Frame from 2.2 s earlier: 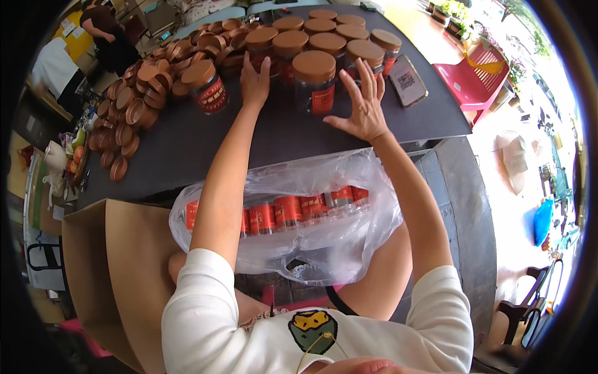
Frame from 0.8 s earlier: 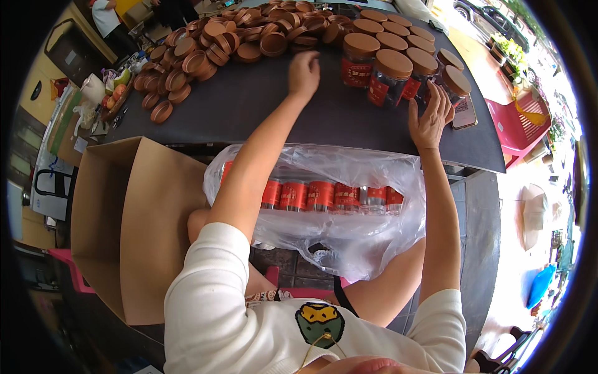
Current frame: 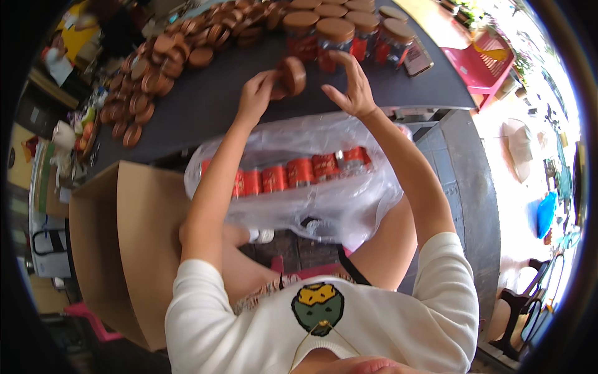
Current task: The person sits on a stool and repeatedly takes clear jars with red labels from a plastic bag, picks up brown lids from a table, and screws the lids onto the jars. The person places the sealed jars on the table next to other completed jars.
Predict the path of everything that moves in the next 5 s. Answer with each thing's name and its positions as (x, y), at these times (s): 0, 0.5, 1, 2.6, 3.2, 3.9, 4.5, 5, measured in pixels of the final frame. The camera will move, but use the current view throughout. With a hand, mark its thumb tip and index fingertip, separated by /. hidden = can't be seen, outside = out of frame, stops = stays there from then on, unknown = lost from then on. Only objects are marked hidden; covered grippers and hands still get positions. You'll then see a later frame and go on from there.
clear jar with red label: (274, 179) (274, 179) (280, 176) (282, 187) (303, 117) (330, 7) (343, 3) (343, 3)
brown lid: (292, 76) (285, 82) (291, 76) (304, 165) (323, 70) outside outside outside
left hand: (272, 74)/(281, 72) (278, 170)/(273, 156) (295, 180)/(285, 165) (255, 170)/(285, 173) (279, 199)/(267, 172) (257, 178)/(236, 158) (322, 231)/(326, 202) (325, 206)/(310, 170)
right hand: (322, 83)/(332, 51) (272, 84)/(284, 54) (278, 84)/(287, 61) (302, 179)/(290, 144) (312, 81)/(330, 49) (297, 2)/outside (206, 74)/(198, 50) (205, 71)/(204, 46)

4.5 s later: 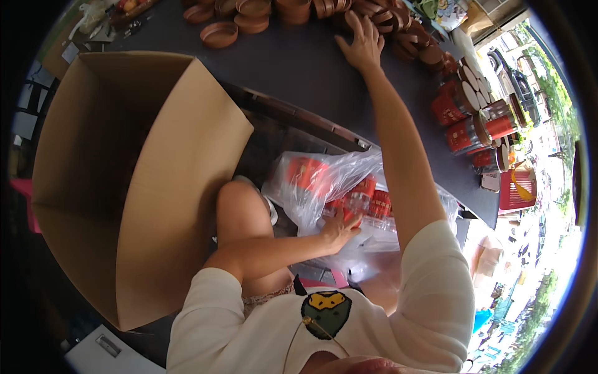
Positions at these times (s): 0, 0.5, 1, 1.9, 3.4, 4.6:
clear jar with red label: (353, 206) (350, 210) (350, 188) (355, 148) (460, 175) (477, 153)
brown lid: hidden (356, 21) (354, 20) (405, 164) (486, 175) (486, 140)
left hand: (337, 250)/(355, 227) (356, 231)/(364, 195) (330, 191)/(367, 137) (321, 132)/(328, 101) (355, 237)/(377, 215) (282, 37)/(276, 36)
right hand: (337, 39)/(353, 14) (338, 35)/(357, 15) (340, 25)/(357, 10) (400, 177)/(418, 134) (471, 173)/(487, 160) (472, 160)/(490, 163)

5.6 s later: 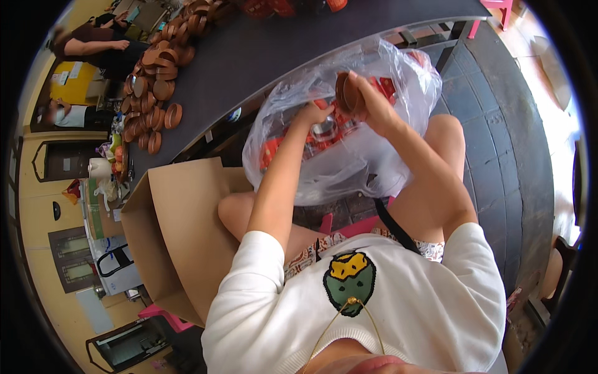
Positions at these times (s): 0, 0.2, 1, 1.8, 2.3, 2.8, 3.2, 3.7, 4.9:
clear jar with red label: (323, 123) (329, 122) (338, 117) (324, 122) (323, 150) (306, 146) (315, 141) (305, 150) (279, 19)
brown lid: (348, 93) (356, 92) (350, 100) (351, 107) (325, 137) (320, 130) (332, 124) (333, 128) (261, 0)
left hand: (334, 110)/(318, 93) (342, 116)/(318, 95) (345, 106)/(322, 93) (330, 138)/(296, 110) (308, 134)/(327, 130) (312, 155)/(293, 135) (313, 147)/(301, 132) (305, 151)/(285, 134) (290, 31)/(255, 22)
right hand: (357, 74)/(341, 79) (358, 75)/(347, 85) (347, 90)/(345, 79) (357, 95)/(342, 80) (349, 143)/(338, 106) (342, 123)/(328, 98) (347, 121)/(339, 95) (342, 133)/(332, 103) (344, 122)/(342, 112)

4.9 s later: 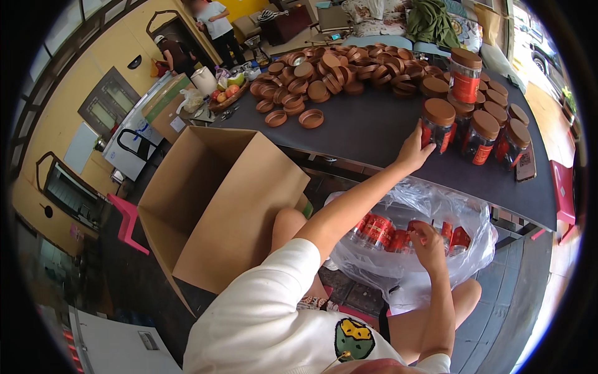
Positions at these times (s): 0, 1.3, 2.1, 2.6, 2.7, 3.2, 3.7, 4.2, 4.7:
clear jar with red label: (418, 234) (424, 231) (424, 219) (421, 225) (421, 227) (392, 243) (414, 219) (454, 171) (459, 158)
brown lid: (311, 119) (345, 153) (394, 244) (392, 217) (392, 218) (370, 226) (392, 205) (451, 156) (467, 135)
left hand: (431, 144)/(416, 115) (350, 167)/(335, 127) (395, 225)/(403, 213) (401, 236)/(406, 200) (404, 239)/(408, 202) (378, 199)/(394, 218) (402, 218)/(407, 184) (451, 179)/(472, 140) (376, 138)/(377, 124)
right hand: (413, 236)/(416, 228) (433, 231)/(433, 224) (414, 244)/(423, 213) (442, 229)/(442, 206) (440, 229)/(441, 208) (387, 266)/(417, 232) (445, 224)/(442, 205) (428, 222)/(418, 214) (425, 231)/(417, 223)

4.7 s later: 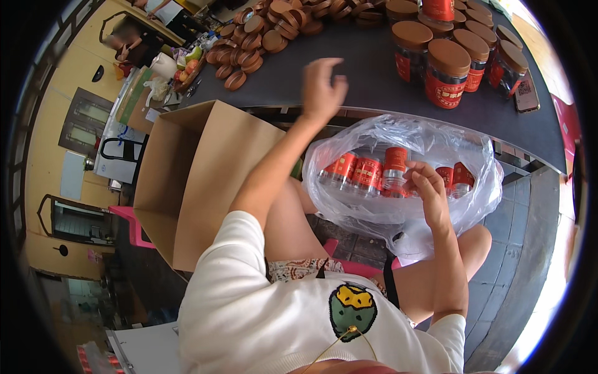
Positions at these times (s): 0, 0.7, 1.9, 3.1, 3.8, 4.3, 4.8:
clear jar with red label: (366, 176) (366, 176) (381, 172) (408, 185) (420, 179) (489, 99) (493, 91)
brown lid: (235, 80) (371, 151) (430, 173) (431, 181) (439, 154) (498, 80) (502, 63)
left hand: (341, 77)/(339, 61) (353, 166)/(350, 165) (369, 181)/(367, 152) (391, 218)/(422, 202) (439, 188)/(423, 129) (496, 112)/(488, 73) (469, 137)/(476, 124)
right hand: (417, 174)/(406, 165) (402, 178)/(393, 160) (434, 165)/(432, 140) (438, 164)/(415, 156) (444, 172)/(461, 140) (465, 159)/(467, 147) (469, 159)/(464, 150)

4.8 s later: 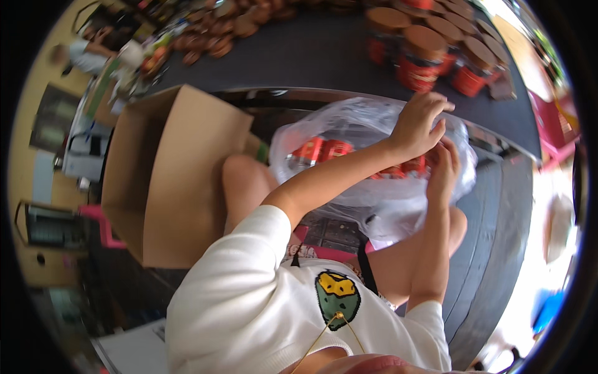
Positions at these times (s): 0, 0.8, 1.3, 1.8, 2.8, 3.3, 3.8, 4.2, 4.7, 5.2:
clear jar with red label: hidden (335, 154) (335, 154) (337, 159) (363, 162) (362, 172) (366, 171) (359, 172) (353, 175) (351, 175)
brown lid: hidden (218, 46) (377, 152) (391, 158) (404, 159) (397, 166) (402, 165) (399, 169) (392, 171) (389, 173)
left hand: (442, 121)/(450, 109) (233, 52)/(226, 44) (367, 178)/(362, 172) (357, 156)/(345, 130) (348, 156)/(342, 139) (343, 148)/(363, 158) (360, 182)/(345, 150) (341, 160)/(347, 151) (338, 157)/(349, 157) (338, 157)/(349, 157)
right hand: (442, 143)/(437, 134) (408, 147)/(404, 143) (387, 159)/(377, 136) (395, 139)/(390, 132) (408, 156)/(406, 127) (389, 179)/(396, 140) (410, 161)/(400, 136) (390, 182)/(396, 149) (381, 186)/(390, 152) (374, 184)/(384, 156)

